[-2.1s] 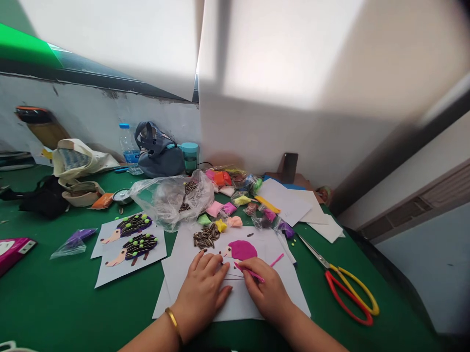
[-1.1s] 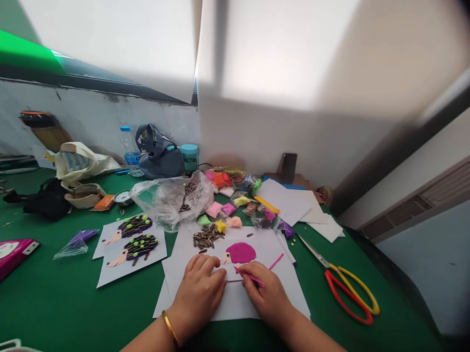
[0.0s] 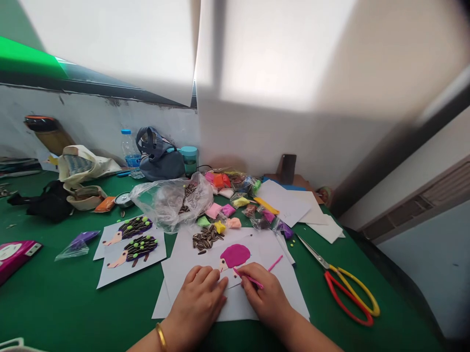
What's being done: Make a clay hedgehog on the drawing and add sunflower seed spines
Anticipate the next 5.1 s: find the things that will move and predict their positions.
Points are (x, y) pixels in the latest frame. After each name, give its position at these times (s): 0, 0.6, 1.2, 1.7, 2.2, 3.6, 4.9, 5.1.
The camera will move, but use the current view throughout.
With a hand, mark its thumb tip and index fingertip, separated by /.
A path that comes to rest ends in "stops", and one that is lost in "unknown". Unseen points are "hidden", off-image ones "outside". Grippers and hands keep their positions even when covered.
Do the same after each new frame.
pink clay sculpting knife: (249, 278) (261, 263) (263, 265) (263, 263) (262, 263) (262, 266) (235, 287) (239, 286)
left hand: (224, 294)/(229, 283) (218, 289)/(226, 287) (220, 285)/(220, 293) (218, 269)/(219, 275) (216, 282)/(220, 279) (221, 272)/(230, 265) (217, 286)/(219, 289) (216, 286)/(219, 289)
right hand: (244, 278)/(235, 273) (259, 261)/(250, 254) (261, 264)/(253, 258) (261, 261)/(253, 255) (261, 261)/(253, 256) (260, 263)/(251, 258) (231, 280)/(222, 276) (233, 280)/(224, 277)

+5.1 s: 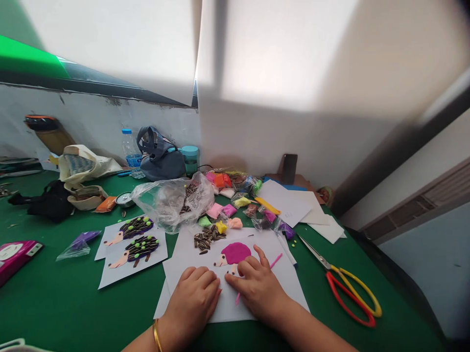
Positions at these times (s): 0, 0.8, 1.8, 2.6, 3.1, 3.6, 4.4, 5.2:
pink clay sculpting knife: (241, 286) (241, 283) (256, 275) (233, 288) (237, 291) (238, 285) (239, 283) (232, 283)
left hand: (218, 286)/(221, 289) (217, 282)/(217, 289) (220, 272)/(221, 277) (216, 282)/(221, 271) (216, 282)/(222, 273) (217, 281)/(222, 277) (217, 283)/(223, 276) (218, 281)/(222, 282)
right hand: (235, 280)/(225, 277) (243, 277)/(227, 269) (260, 273)/(244, 263) (233, 285)/(223, 271) (234, 285)/(225, 276) (240, 282)/(225, 269) (239, 281)/(230, 281) (236, 286)/(228, 283)

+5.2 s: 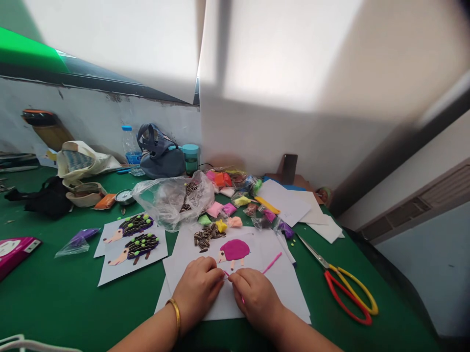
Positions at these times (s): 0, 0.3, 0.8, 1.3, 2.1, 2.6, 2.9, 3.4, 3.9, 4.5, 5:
pink clay sculpting knife: (233, 281) (239, 278) stops
right hand: (237, 284)/(228, 281) (242, 279)/(232, 273) stops

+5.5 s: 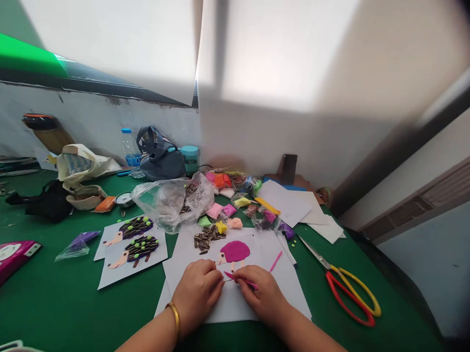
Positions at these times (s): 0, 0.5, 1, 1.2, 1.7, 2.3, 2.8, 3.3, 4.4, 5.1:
pink clay sculpting knife: (241, 281) (259, 277) (259, 279) (259, 278) (258, 278) (262, 276) (262, 275) (249, 283) (250, 280) (250, 278)
left hand: (219, 280)/(222, 283) (219, 276)/(224, 278) (236, 290)/(241, 281) (241, 291)/(244, 277) (242, 291)/(242, 280) (249, 294)/(244, 265) (248, 291)/(244, 262) (218, 281)/(224, 271) (228, 293)/(229, 277) (225, 297)/(225, 274)
right hand: (241, 279)/(232, 279) (257, 276)/(249, 276) (259, 280)/(250, 276) (259, 278)/(249, 275) (259, 278)/(249, 275) (261, 277)/(252, 274) (260, 275)/(251, 271) (249, 283)/(240, 280) (249, 279)/(240, 276) (249, 278)/(240, 276)

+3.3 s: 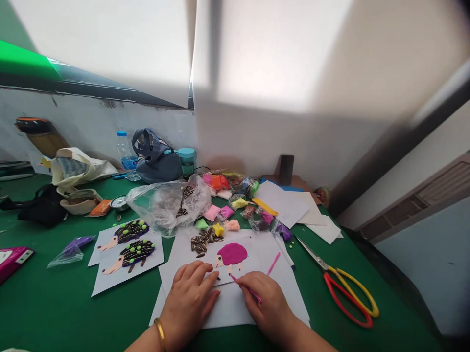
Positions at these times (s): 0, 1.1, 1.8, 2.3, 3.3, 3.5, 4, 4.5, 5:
pink clay sculpting knife: (245, 287) (246, 284) (246, 282) (246, 283) (234, 284) (234, 284) (232, 285) (237, 281) (256, 275)
left hand: (214, 285)/(221, 275) (224, 297)/(225, 281) (221, 302)/(222, 278) (229, 312)/(227, 276) (225, 298)/(221, 277) (225, 298)/(221, 277) (224, 299)/(222, 279) (224, 299)/(222, 284) (221, 291)/(222, 280)
right hand: (246, 287)/(236, 284) (245, 283)/(236, 280) (245, 282)/(236, 280) (245, 282)/(237, 281) (235, 285)/(225, 281) (235, 286)/(225, 282) (235, 289)/(224, 283) (239, 284)/(229, 278) (255, 274)/(247, 274)

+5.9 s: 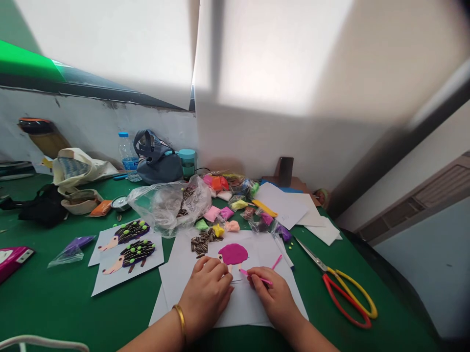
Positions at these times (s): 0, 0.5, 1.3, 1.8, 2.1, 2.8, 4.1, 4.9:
pink clay sculpting knife: (256, 277) (255, 277) (258, 275) (258, 275) (258, 274) (274, 262) (274, 248) (274, 248)
left hand: (231, 284)/(231, 284) (237, 288)/(238, 280) (238, 282)/(241, 266) (239, 288)/(242, 272) (241, 287)/(244, 268) (219, 289)/(220, 247) (206, 263)/(213, 261) (212, 260)/(215, 264)
right hand: (253, 275)/(246, 275) (252, 275)/(246, 275) (256, 273)/(249, 272) (256, 273)/(248, 273) (256, 274)/(248, 271) (279, 260)/(270, 243) (258, 259)/(244, 243) (257, 258)/(244, 243)

